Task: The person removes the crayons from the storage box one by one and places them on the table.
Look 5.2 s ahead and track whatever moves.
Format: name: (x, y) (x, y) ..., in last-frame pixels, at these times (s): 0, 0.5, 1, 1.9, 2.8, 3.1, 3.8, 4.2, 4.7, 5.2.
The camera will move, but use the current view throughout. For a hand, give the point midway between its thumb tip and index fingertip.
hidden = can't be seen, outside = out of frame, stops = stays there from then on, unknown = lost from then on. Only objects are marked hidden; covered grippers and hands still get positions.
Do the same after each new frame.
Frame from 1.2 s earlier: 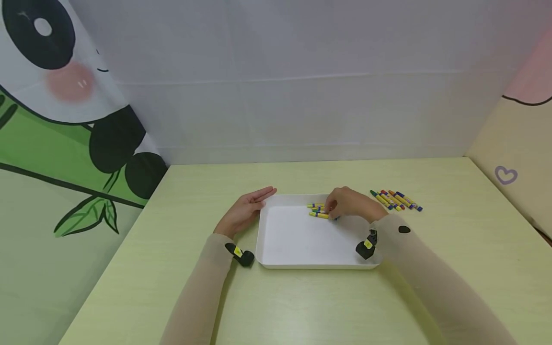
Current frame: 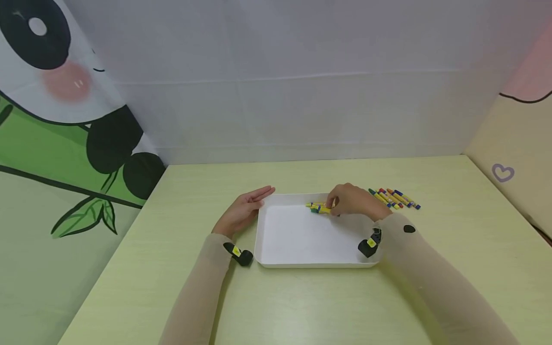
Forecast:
yellow crayon: (325, 209) (343, 196) (368, 188) (405, 193) (415, 199) (416, 199) stops
right hand: (322, 212) (341, 200) (364, 192) (400, 197) (413, 202) (413, 202) (387, 187) (358, 188) (333, 202) (327, 210)

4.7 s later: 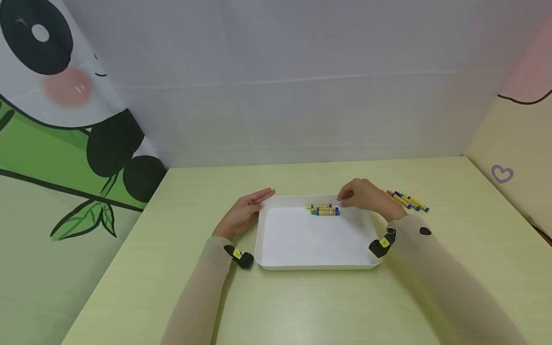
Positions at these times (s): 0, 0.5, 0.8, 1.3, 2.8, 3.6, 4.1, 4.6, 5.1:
green crayon with yellow wrapper: (325, 213) (325, 213) (325, 213) (325, 214) (364, 191) (408, 190) (417, 196) (419, 198) (422, 202)
right hand: (332, 203) (326, 212) (325, 215) (326, 216) (365, 196) (407, 197) (417, 202) (419, 205) (412, 197)

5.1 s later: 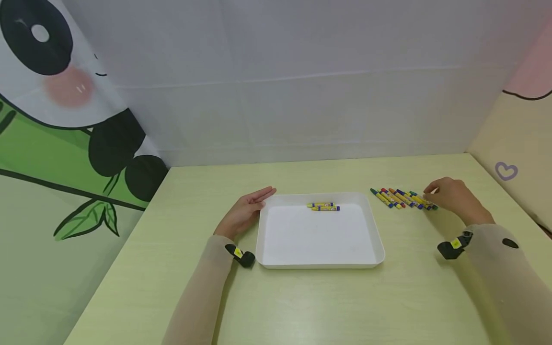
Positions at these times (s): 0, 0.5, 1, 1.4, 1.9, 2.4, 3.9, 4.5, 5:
yellow crayon with dark bands: (325, 209) (325, 209) (325, 209) (325, 209) (325, 209) (323, 210) (347, 189) (372, 186) (402, 180)
right hand: (415, 197) (392, 188) (356, 188) (336, 197) (328, 206) (325, 211) (349, 194) (372, 193) (402, 187)

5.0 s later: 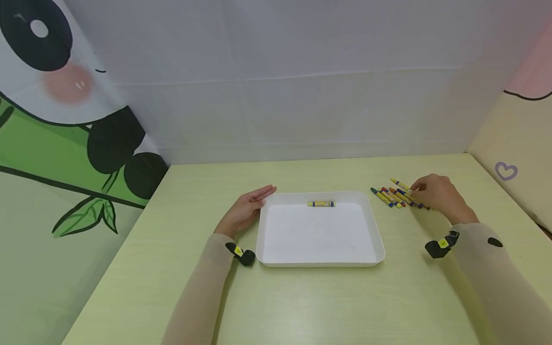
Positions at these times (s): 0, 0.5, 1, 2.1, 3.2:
yellow crayon with dark bands: (402, 186) (415, 179) (422, 183) (427, 215) (427, 215)
right hand: (402, 193) (415, 186) (423, 189) (408, 203) (333, 199)

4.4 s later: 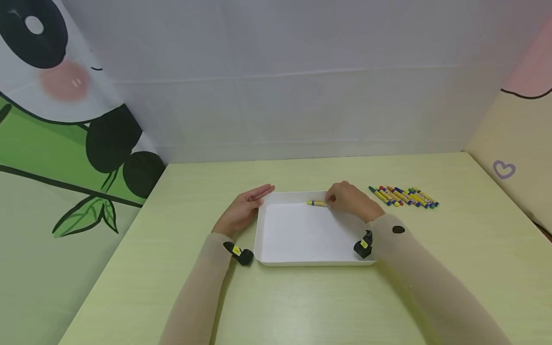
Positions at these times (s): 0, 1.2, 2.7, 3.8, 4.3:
yellow-wrapped crayon: hidden (323, 201) (397, 181) (427, 187) (428, 190)

